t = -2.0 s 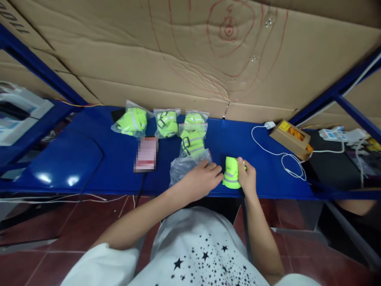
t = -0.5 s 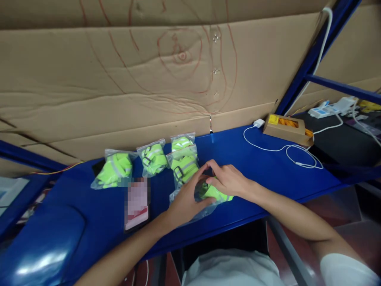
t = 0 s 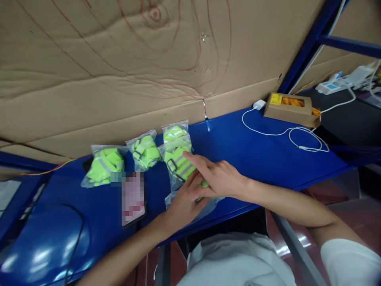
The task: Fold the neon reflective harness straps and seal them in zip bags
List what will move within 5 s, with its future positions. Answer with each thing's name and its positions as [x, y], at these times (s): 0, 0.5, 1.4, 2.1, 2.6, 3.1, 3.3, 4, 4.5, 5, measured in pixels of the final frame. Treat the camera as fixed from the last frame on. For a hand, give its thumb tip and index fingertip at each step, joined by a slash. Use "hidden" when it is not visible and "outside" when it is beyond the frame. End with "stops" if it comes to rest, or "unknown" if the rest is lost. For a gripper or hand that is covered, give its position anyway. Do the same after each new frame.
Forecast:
neon reflective harness: [208, 188] [203, 173] [210, 192] [193, 177] [189, 205] [192, 203] [191, 199] [192, 200] [190, 201] [192, 203]
clear zip bag: [193, 205] [185, 196] [194, 215] [189, 194] [190, 201] [194, 198] [194, 194] [194, 195] [191, 196] [193, 198]
left hand: [209, 191]/[214, 174] [201, 182]/[196, 163] [209, 195]/[212, 182] [197, 176]/[189, 160] [202, 183]/[198, 167] [199, 181]/[193, 166] [190, 175]/[190, 162] [188, 168]/[192, 168] [185, 166]/[185, 173] [194, 172]/[191, 173]
right hand: [188, 200]/[184, 154] [203, 179]/[200, 165] [206, 184]/[208, 183] [204, 174]/[196, 162] [209, 198]/[189, 185] [201, 179]/[193, 177] [202, 169]/[198, 170] [201, 180]/[219, 179] [199, 181]/[205, 177] [198, 180]/[202, 178]

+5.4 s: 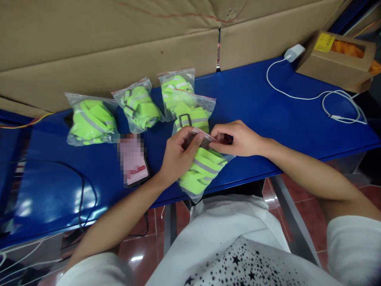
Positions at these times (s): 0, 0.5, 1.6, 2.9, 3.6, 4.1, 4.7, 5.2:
neon reflective harness: [202, 170] [202, 171] [193, 156] [198, 161] [199, 162] [201, 166] [202, 170] [204, 173]
clear zip bag: [202, 165] [203, 165] [194, 148] [198, 154] [199, 155] [201, 159] [203, 164] [205, 167]
left hand: [206, 134]/[205, 137] [206, 135]/[203, 141] [174, 114]/[185, 123] [181, 122]/[192, 128] [183, 121]/[191, 131] [189, 125]/[199, 134] [195, 130]/[203, 136] [200, 134]/[206, 129]
right hand: [210, 146]/[215, 145] [212, 146]/[214, 148] [214, 137]/[224, 137] [215, 139]/[225, 140] [219, 141]/[224, 143] [217, 143]/[222, 145] [213, 145]/[220, 147] [209, 144]/[217, 147]

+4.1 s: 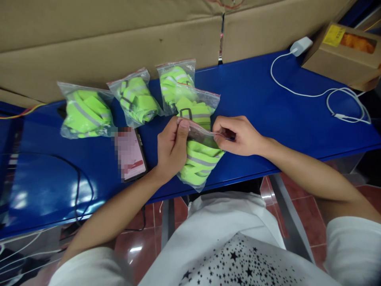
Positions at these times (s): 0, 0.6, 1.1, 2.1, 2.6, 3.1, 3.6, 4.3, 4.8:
neon reflective harness: [199, 163] [201, 167] [203, 169] [232, 94] [237, 75] stops
clear zip bag: [200, 156] [201, 160] [204, 164] [233, 88] [239, 69] stops
neon reflective harness: [88, 113] [88, 113] [88, 113] [88, 113] [88, 113] [80, 110] [97, 114] [188, 121] [176, 122]
clear zip bag: [88, 110] [88, 110] [88, 110] [88, 110] [88, 110] [78, 108] [94, 109] [193, 116] [185, 123]
zip bag with buckled neon harness: [196, 108] [196, 108] [196, 108] [190, 117] [202, 71] [201, 66] stops
left hand: [188, 120]/[198, 130] [195, 125]/[202, 132] [199, 130]/[206, 125] [193, 148]/[208, 124] [211, 103]/[211, 74] [95, 88]/[90, 77] [101, 103]/[63, 91] [170, 117]/[194, 98] [201, 124]/[193, 130]
right hand: [217, 139]/[222, 141] [213, 142]/[220, 143] [208, 140]/[217, 144] [237, 86]/[236, 82] [233, 97]/[227, 93] [221, 120]/[211, 110] [219, 123]/[209, 122] [206, 100]/[209, 112] [205, 116]/[204, 127]

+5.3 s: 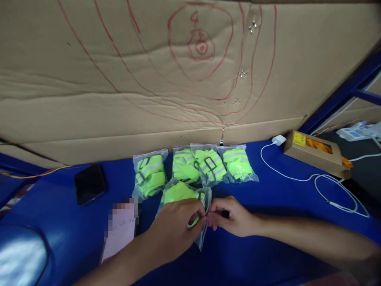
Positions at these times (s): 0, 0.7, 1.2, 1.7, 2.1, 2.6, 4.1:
neon reflective harness: [182, 200] [209, 185] [279, 136] [270, 150] stops
clear zip bag: [189, 207] [197, 187] [288, 124] [294, 102] [281, 171] [272, 179] [272, 179]
neon reflective harness: [151, 176] [151, 176] [151, 180] [154, 175] [156, 172] [180, 175] [183, 198]
clear zip bag: [150, 174] [150, 174] [151, 178] [154, 174] [156, 171] [185, 167] [186, 197]
left hand: [202, 217]/[199, 225] [170, 174]/[162, 182] [160, 160]/[160, 163] [161, 163]/[151, 154] [162, 168]/[156, 147] [185, 191]/[184, 181] [187, 194]/[184, 204]
right hand: [207, 217]/[213, 222] [233, 169]/[225, 175] [307, 96]/[299, 99] [330, 78]/[319, 81] [255, 151]/[251, 141] [186, 171]/[197, 168] [183, 193]/[190, 191]

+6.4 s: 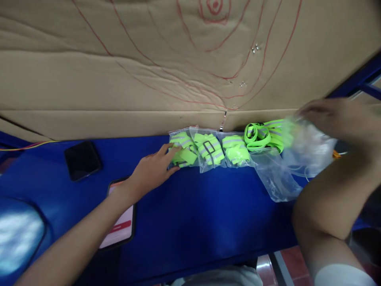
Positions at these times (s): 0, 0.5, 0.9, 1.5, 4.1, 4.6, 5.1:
clear zip bag: [308, 148] [302, 156] stops
neon reflective harness: [183, 150] [189, 146] [189, 171] [193, 181] hidden [262, 174] [262, 174]
clear zip bag: [183, 149] [190, 143] [185, 165] [191, 183] hidden hidden hidden
left hand: [177, 165]/[180, 149] [162, 164]/[170, 162] [185, 168]/[180, 177] [190, 171]/[185, 184] [189, 163]/[188, 173] [193, 168]/[191, 177] [196, 183]/[200, 182]
right hand: [295, 119]/[296, 114] [207, 126]/[202, 122] [189, 171]/[191, 169] [192, 178]/[197, 181] unknown

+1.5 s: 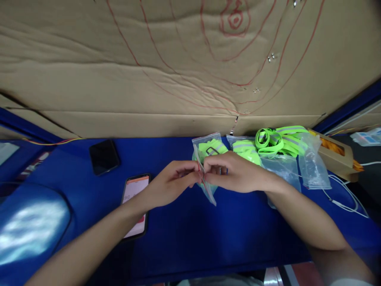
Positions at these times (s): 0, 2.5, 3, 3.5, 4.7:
neon reflective harness: [206, 181] hidden [281, 178] stops
clear zip bag: [206, 183] hidden hidden hidden [247, 191]
zip bag with buckled neon harness: [211, 149] [211, 149] [211, 149] [211, 149] [201, 179]
left hand: [204, 172]/[199, 184] [202, 164]/[200, 173] [206, 169]/[203, 178] [207, 184]/[211, 183] [189, 157]/[189, 159]

